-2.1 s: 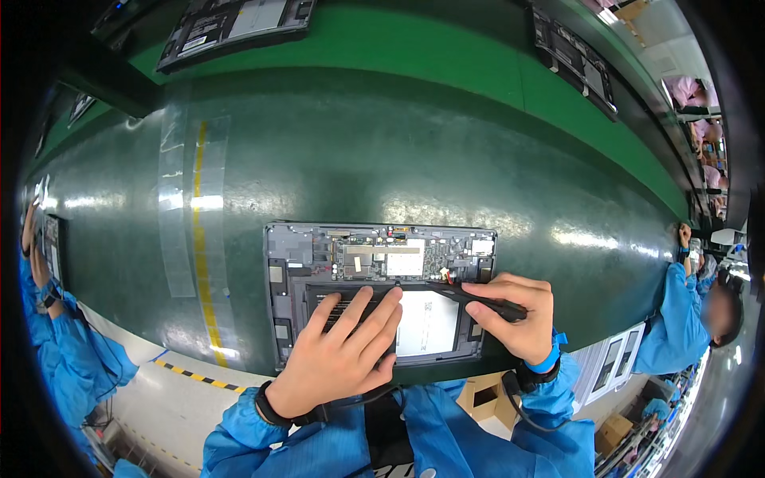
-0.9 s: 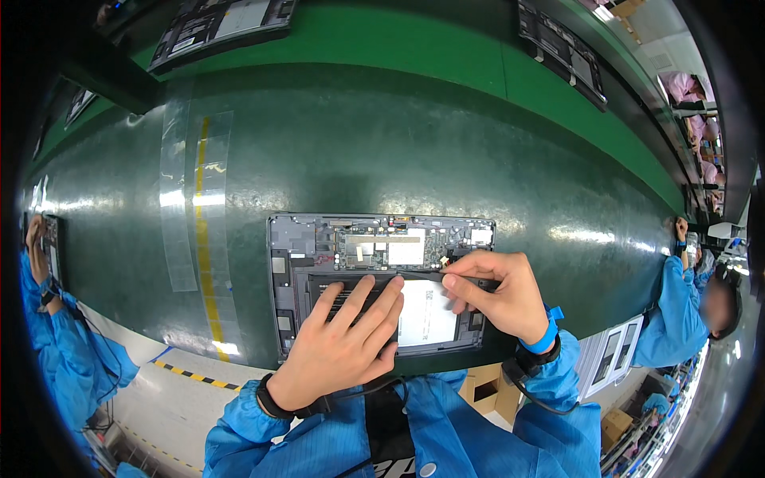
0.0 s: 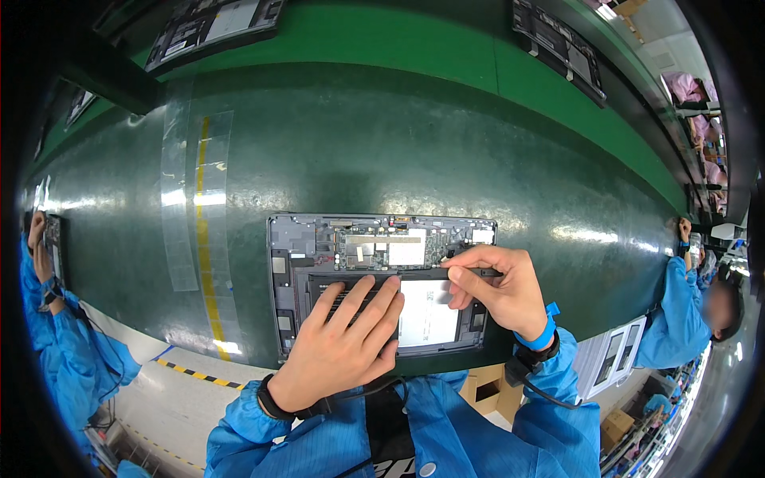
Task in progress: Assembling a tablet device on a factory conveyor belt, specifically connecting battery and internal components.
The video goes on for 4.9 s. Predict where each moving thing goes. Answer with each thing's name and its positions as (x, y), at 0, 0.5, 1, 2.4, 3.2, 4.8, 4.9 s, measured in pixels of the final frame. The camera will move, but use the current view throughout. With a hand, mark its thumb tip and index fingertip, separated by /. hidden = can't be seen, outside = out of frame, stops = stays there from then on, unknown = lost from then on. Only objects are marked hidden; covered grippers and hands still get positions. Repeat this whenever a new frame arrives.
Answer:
black tweezers: (478, 274) (470, 281) (404, 305) (442, 284) (448, 282) (457, 285) (457, 285)
left hand: (386, 342)/(396, 299) (383, 309)/(390, 296) (382, 320)/(390, 303) stops
right hand: (453, 273)/(445, 268) (459, 289)/(461, 265) (420, 297)/(405, 270) (441, 292)/(440, 273) (443, 286)/(439, 271) stops

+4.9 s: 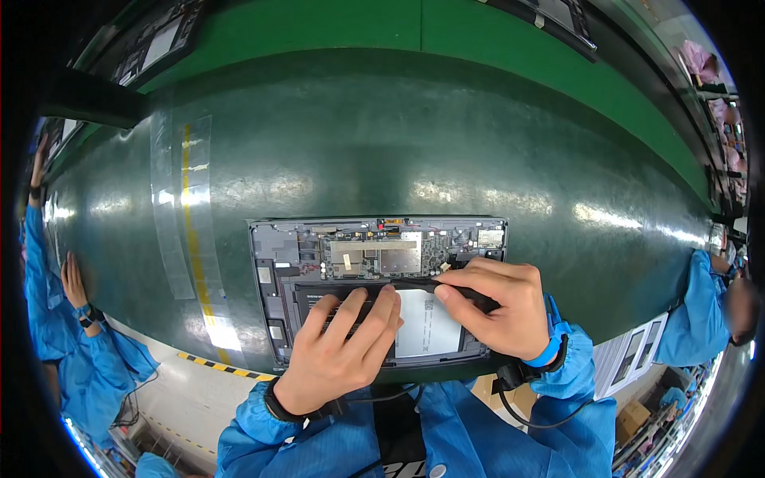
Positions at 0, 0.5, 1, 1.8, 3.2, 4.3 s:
black tweezers: (460, 293) (460, 292) (485, 287) (499, 274) (451, 307) (462, 297)
left hand: (384, 322)/(389, 301) (389, 322)/(385, 305) (388, 319)/(387, 300) (375, 338)/(385, 309) (371, 340)/(370, 311) (359, 338)/(368, 306)
right hand: (444, 291)/(443, 276) (442, 290)/(442, 277) (454, 282)/(455, 270) (472, 285)/(476, 268) (437, 310)/(440, 292) (454, 303)/(458, 283)

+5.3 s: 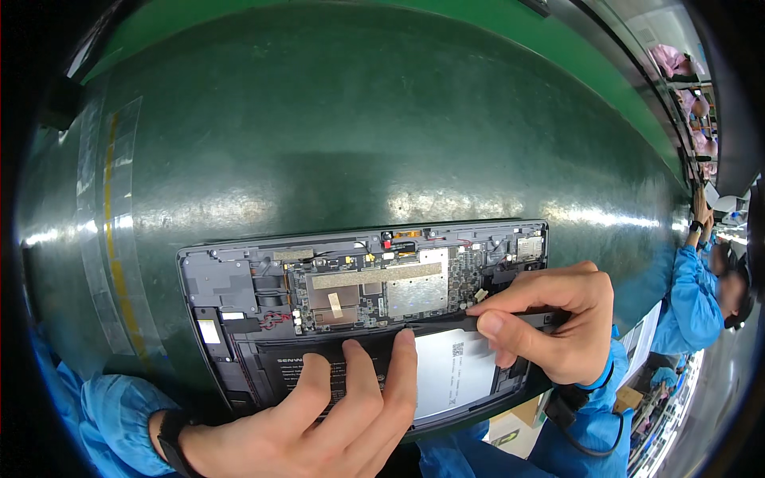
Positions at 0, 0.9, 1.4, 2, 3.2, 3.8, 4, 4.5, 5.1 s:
black tweezers: (508, 320) (513, 318) (513, 319) (562, 311) (452, 298) (467, 369) (436, 472) (133, 170) (169, 159)
left hand: (368, 409)/(372, 360) (377, 402)/(372, 354) (373, 398)/(383, 355) (365, 397)/(376, 352) (368, 377)/(385, 332) (343, 405)/(341, 382) outside/(380, 475) (172, 361)/(132, 318) (184, 338)/(153, 288)
right hand: (484, 321)/(479, 317) (486, 316)/(480, 311) (484, 315)/(479, 312) (528, 317)/(528, 296) (467, 302)/(469, 280) (458, 383)/(462, 364) (411, 477)/(407, 467) (109, 185)/(135, 171) (152, 159)/(169, 152)

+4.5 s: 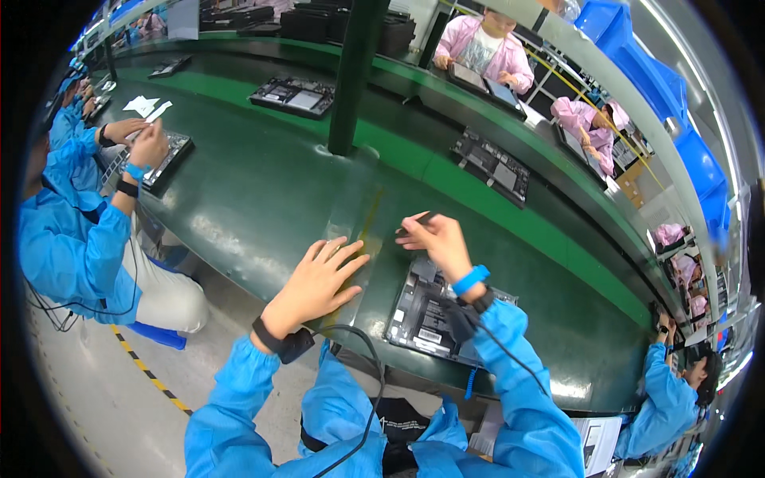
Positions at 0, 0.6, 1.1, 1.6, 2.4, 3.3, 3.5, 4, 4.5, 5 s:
black tweezers: (414, 223) (397, 226) (397, 227) (473, 231) (493, 347) (490, 344) (492, 345) (492, 347) (530, 373) (526, 363)
small piece of yellow tape: hidden (373, 243) (371, 244) (405, 276) (463, 328) stops
right hand: (407, 220)/(404, 223) (395, 221)/(393, 223) (391, 222)/(390, 223) (463, 223)/(459, 222) (493, 338)/(495, 342) (490, 335)/(491, 342) (492, 336)/(493, 342) (487, 343)/(490, 338) (524, 370)/(530, 364) (524, 360)/(525, 356)

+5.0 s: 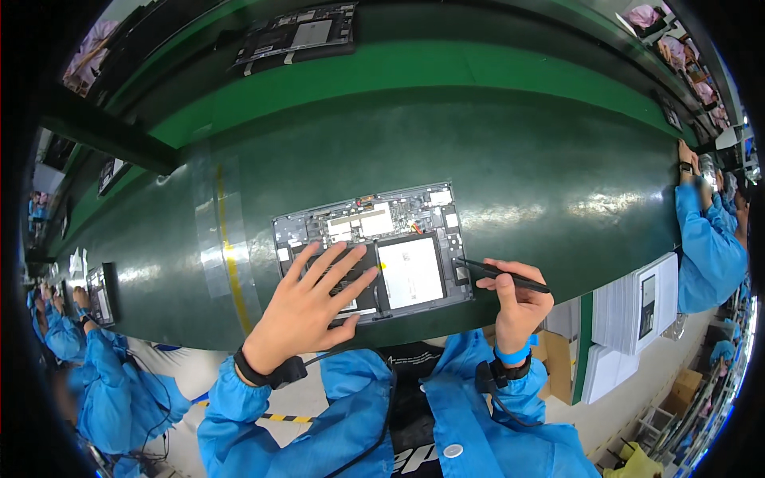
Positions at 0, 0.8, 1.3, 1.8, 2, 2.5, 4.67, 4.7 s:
black tweezers: (504, 275) (496, 272) (504, 273) (499, 246) (368, 355) (288, 259) (281, 169) (290, 166)
left hand: (350, 318)/(372, 274) (354, 307)/(372, 264) (342, 320)/(357, 285) (255, 350)/(245, 329) (321, 381)/(296, 355) (259, 331)/(242, 314) (257, 283)/(224, 235) (256, 284)/(221, 236)
right hand: (498, 273)/(500, 262) (489, 268)/(489, 260) (500, 270)/(499, 260) (485, 252)/(490, 236) (358, 367)/(347, 349) (275, 280)/(280, 268) (265, 178)/(268, 172) (275, 174)/(277, 167)

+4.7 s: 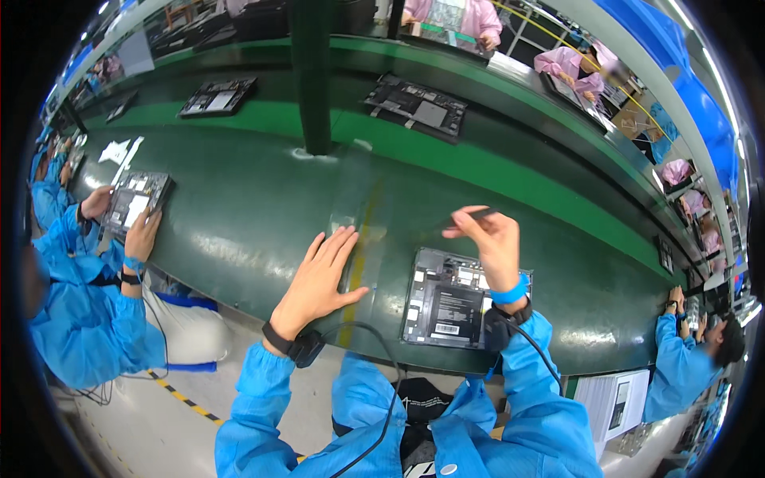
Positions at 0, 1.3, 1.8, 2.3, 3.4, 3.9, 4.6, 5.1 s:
black tweezers: (470, 217) (586, 315) (590, 325) (596, 358) (548, 270) (533, 267) stops
open tablet on a black foam pad: (416, 106) (382, 86) (396, 67) (585, 247) (573, 261) stops
small piece of yellow tape: hidden (561, 311) (570, 318) (578, 348) (522, 288) (510, 291) stops
left hand: (364, 287)/(360, 234) (377, 107)/(375, 105) (386, 73)/(384, 73) (562, 267)/(563, 257) (485, 316)/(502, 292) (484, 326)/(495, 302) stops
right hand: (459, 216)/(455, 212) (588, 315)/(582, 310) (594, 322)/(588, 318) (601, 357)/(595, 351) (546, 268)/(540, 266) (528, 267)/(525, 268) (522, 268)/(519, 268) (522, 268)/(518, 269)

